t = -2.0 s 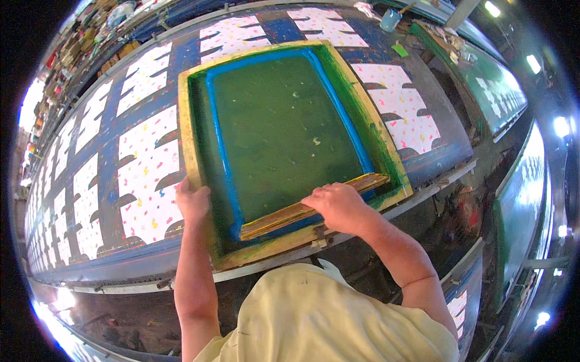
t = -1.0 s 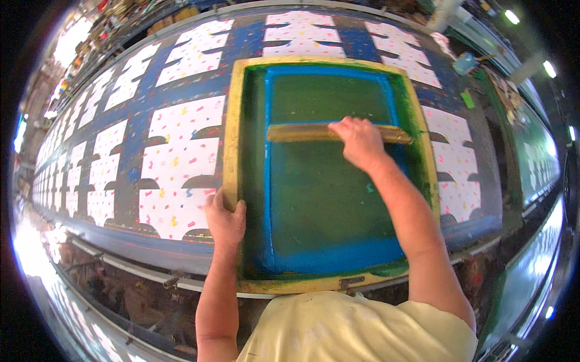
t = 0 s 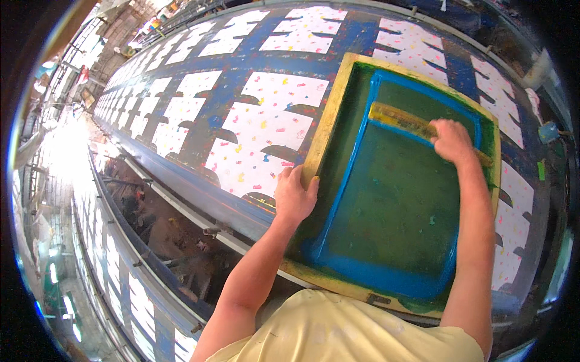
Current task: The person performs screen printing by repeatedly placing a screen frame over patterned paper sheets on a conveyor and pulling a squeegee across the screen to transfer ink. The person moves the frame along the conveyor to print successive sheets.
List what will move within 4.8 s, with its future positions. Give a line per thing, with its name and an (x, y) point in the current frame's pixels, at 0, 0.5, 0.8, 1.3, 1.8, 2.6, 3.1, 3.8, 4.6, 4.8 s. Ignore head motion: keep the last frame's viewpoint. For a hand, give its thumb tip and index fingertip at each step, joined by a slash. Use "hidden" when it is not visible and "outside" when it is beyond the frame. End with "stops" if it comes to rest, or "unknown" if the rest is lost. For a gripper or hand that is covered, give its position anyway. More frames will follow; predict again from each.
wooden screen printing frame with green mesh: (405, 181) (411, 182) (412, 184) (410, 174) (418, 186) (417, 184) (464, 202) (505, 228) (504, 233) (490, 224)
wooden squeegee: (433, 132) (397, 256) (382, 276) (380, 283) (376, 284) (374, 283) (424, 293) (474, 306) (475, 306) (481, 307)
left hand: (314, 181)/(301, 167) (322, 172)/(306, 154) (320, 170)/(305, 153) (307, 168)/(295, 159) (303, 167)/(285, 163) (298, 177)/(285, 167) (335, 179)/(328, 171) (435, 228)/(428, 222) (438, 233)/(430, 225) (439, 236)/(436, 221)
right hand: (435, 140)/(432, 128) (402, 264)/(395, 251) (371, 290)/(382, 273) (411, 307)/(417, 297) (462, 265)/(480, 248) (470, 258)/(485, 240) (499, 261)/(510, 245) (519, 275)/(528, 262) (520, 276)/(529, 262) (515, 289)/(525, 276)

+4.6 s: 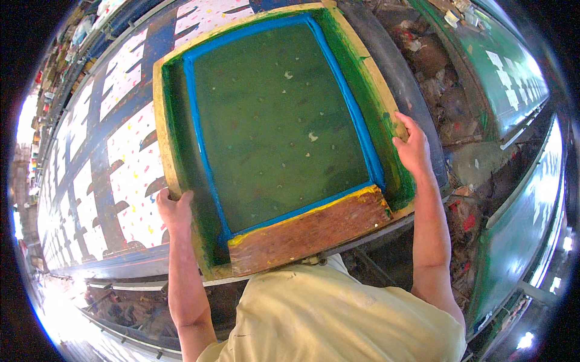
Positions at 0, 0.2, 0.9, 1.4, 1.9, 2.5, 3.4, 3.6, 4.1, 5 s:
wooden screen printing frame with green mesh: (276, 125) (276, 124) (272, 126) (268, 130) (261, 122) (260, 115) (262, 116) (267, 116) (264, 112) (266, 106)
wooden squeegee: (310, 230) (311, 230) (306, 223) (306, 225) (267, 97) (247, 29) (293, 182) (301, 214) (307, 229) (292, 227)
left hand: (189, 194)/(177, 195) (186, 198)/(175, 189) (189, 192)/(178, 179) (190, 182)/(173, 168) (185, 190)/(174, 172) (184, 198)/(172, 179) (182, 183)/(170, 166) (178, 177)/(162, 172) (171, 178)/(165, 188) (171, 185)/(161, 190)
right hand: (396, 138)/(397, 113) (381, 166)/(380, 141) (311, 229)/(296, 217) (315, 230)/(297, 220) (276, 97)/(258, 91) (252, 29)/(239, 26) (297, 187)/(283, 180) (299, 224)/(292, 213) (340, 214)/(335, 190) (426, 132)/(404, 110)

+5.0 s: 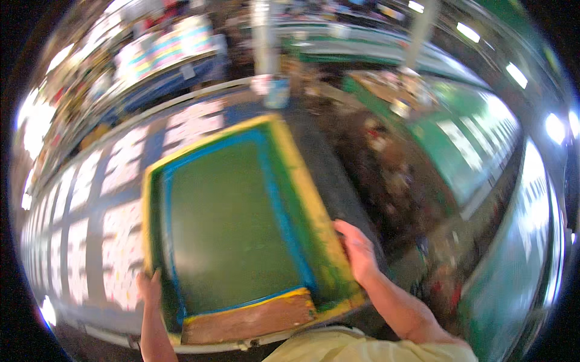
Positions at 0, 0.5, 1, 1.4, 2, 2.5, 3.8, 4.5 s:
wooden screen printing frame with green mesh: (231, 226) (330, 226) (414, 210) (437, 172) (435, 149) (457, 158) (464, 148) (463, 146)
wooden squeegee: (249, 319) (332, 322) (409, 296) (439, 247) (456, 212) (483, 210) (482, 182) (482, 181)
left hand: (158, 272)/(148, 273) (188, 262)/(178, 264) (293, 218)/(272, 212) (341, 178)/(321, 168) (360, 173)/(334, 169) (443, 224)/(434, 222) (450, 170)/(444, 168) (446, 171)/(440, 170)
right hand: (351, 241)/(336, 225) (428, 247)/(429, 219) (476, 236)/(474, 218) (489, 202)/(485, 189) (485, 164)/(478, 155) (484, 157)/(475, 150) (485, 154)/(480, 150) (486, 154)/(481, 147)

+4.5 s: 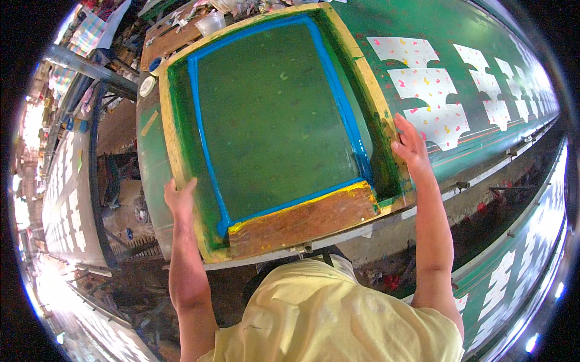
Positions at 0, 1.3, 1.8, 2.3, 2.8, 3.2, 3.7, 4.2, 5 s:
wooden squeegee: (304, 220) (303, 219) (302, 220) (296, 208) (303, 212) (287, 152) (258, 54) (256, 41) (296, 196)
left hand: (193, 180)/(182, 177) (190, 184)/(181, 180) (195, 182)/(184, 176) (201, 176)/(184, 169) (197, 171)/(186, 157) (196, 176)/(184, 160) (194, 184)/(182, 166) (193, 183)/(182, 166) (199, 169)/(185, 175)
right hand: (394, 142)/(396, 116) (401, 173)/(403, 147) (323, 235)/(309, 222) (308, 215)/(292, 204) (318, 217)/(298, 206) (298, 155)/(280, 147) (262, 55)/(251, 53) (258, 41)/(250, 39) (304, 201)/(293, 193)

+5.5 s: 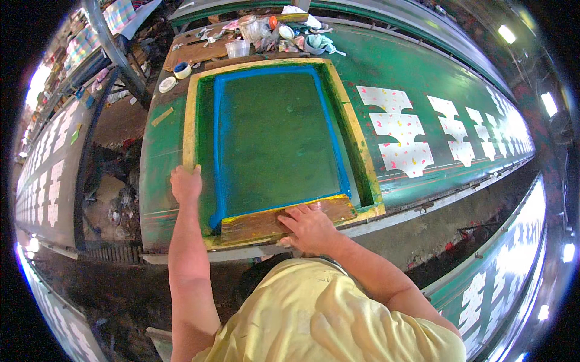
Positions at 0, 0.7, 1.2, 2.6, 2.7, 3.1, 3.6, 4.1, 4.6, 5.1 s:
wooden screen printing frame with green mesh: (279, 140) (276, 138) (279, 137) (392, 129) (392, 129) (393, 129) (397, 130) (371, 138) (388, 134) (394, 131)
wooden squeegee: (288, 220) (286, 226) (289, 228) (416, 197) (416, 197) (417, 196) (419, 195) (426, 188) (420, 184) (417, 184)
left hand: (198, 167)/(184, 170) (191, 170)/(177, 177) (188, 180)/(177, 180) (323, 158)/(314, 156) (323, 159)/(314, 157) (326, 159)/(317, 157) (321, 164)/(312, 157) (326, 161)/(316, 151) (334, 158)/(320, 146) (340, 150)/(332, 137)
right hand: (285, 241)/(284, 219) (359, 176)/(368, 154) (365, 169)/(366, 151) (443, 160)/(444, 148) (443, 160)/(444, 148) (444, 160)/(444, 149) (448, 158)/(451, 147) (435, 201)/(429, 193) (427, 189)/(417, 181) (424, 187)/(415, 178)

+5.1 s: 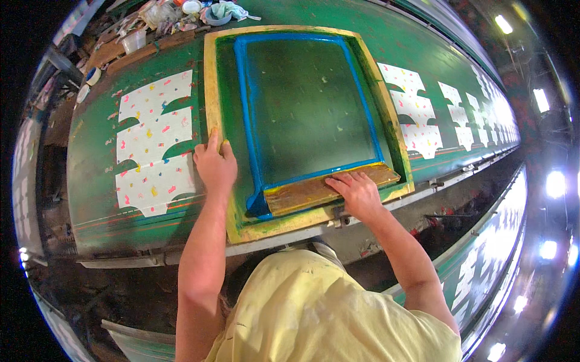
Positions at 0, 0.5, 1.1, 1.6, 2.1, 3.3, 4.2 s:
wooden screen printing frame with green mesh: (306, 113) (305, 112) (302, 108) (306, 114) (308, 116) (313, 110) (376, 106)
wooden squeegee: (333, 188) (307, 80) (297, 36) (312, 88) (333, 189) (330, 205) (392, 185)
left hand: (225, 145)/(214, 130) (221, 152)/(211, 137) (219, 157)/(211, 139) (218, 151)/(209, 135) (221, 141)/(201, 137) (212, 153)/(199, 155) (278, 131)/(271, 128)
right hand: (344, 191)/(330, 179) (315, 85)/(302, 76) (302, 39)/(294, 34) (317, 91)/(309, 85) (338, 196)/(329, 184) (389, 152)/(397, 130) (429, 142)/(433, 128)

